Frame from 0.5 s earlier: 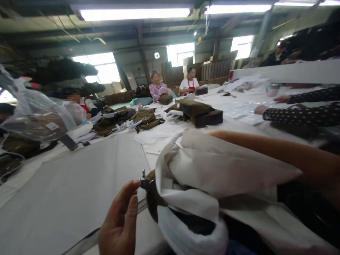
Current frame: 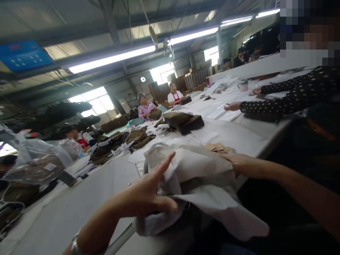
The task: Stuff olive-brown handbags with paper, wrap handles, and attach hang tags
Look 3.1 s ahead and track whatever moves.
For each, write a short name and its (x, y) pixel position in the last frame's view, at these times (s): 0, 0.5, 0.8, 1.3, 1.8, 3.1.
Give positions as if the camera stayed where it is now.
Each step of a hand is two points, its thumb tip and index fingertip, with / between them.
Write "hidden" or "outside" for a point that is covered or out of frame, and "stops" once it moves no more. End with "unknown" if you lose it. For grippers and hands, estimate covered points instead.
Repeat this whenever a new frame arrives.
olive-brown handbag with white-wrapped handles: (170, 223) (176, 214) (175, 214) (179, 204) (177, 208) (173, 190)
white stuffing paper sheet: (199, 181) (169, 171) (163, 175) (166, 176) (169, 175) (174, 186)
left hand: (176, 205)/(172, 155) (170, 177)/(163, 147) (156, 180)/(159, 157) (153, 183)/(161, 160) (168, 185)/(158, 155) (176, 190)/(179, 186)
right hand: (214, 160)/(207, 157) (186, 150)/(172, 161) (193, 187)/(179, 179) (187, 168)/(187, 161) (176, 171)/(164, 165) (186, 192)/(182, 193)

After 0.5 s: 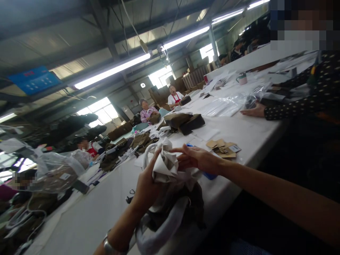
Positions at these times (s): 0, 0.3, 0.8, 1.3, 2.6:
olive-brown handbag with white-wrapped handles: (175, 209) (175, 209) (180, 201) (176, 203) (174, 188)
white stuffing paper sheet: (167, 170) (163, 174) (166, 176) (168, 174) (175, 184)
left hand: (169, 176)/(161, 149) (157, 180)/(158, 158) (154, 183)/(159, 160) (168, 183)/(156, 156) (178, 188)/(181, 185)
right hand: (181, 150)/(170, 160) (192, 184)/(178, 178) (187, 166)/(188, 160) (173, 169)/(163, 165) (186, 189)/(182, 191)

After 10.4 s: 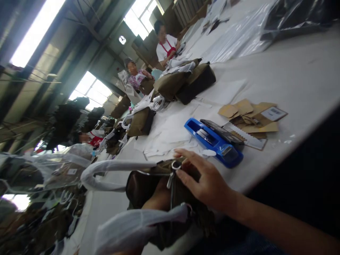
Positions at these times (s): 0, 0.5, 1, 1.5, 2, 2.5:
olive-brown handbag with white-wrapped handles: (162, 202) (165, 204) (162, 218) stops
white stuffing paper sheet: (109, 198) (109, 198) (91, 242) (94, 243) outside outside
right hand: (179, 173)/(173, 156) outside outside outside outside/(135, 228) outside

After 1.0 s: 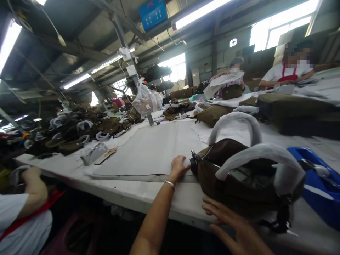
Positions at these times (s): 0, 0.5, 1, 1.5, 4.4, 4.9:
olive-brown handbag with white-wrapped handles: (245, 181) (245, 181) (245, 181) (245, 181) (243, 189) (250, 200)
white stuffing paper sheet: (149, 149) (148, 151) (148, 153) (157, 205) (227, 134) (221, 143)
left hand: (191, 163)/(187, 159) (186, 158)/(183, 159) (158, 161)/(160, 160) (165, 228)/(165, 223) unknown
right hand: (211, 224)/(201, 208) (198, 211)/(189, 198) (192, 175)/(187, 169) (191, 200)/(188, 201) (283, 170)/(261, 172) (280, 173)/(262, 174)

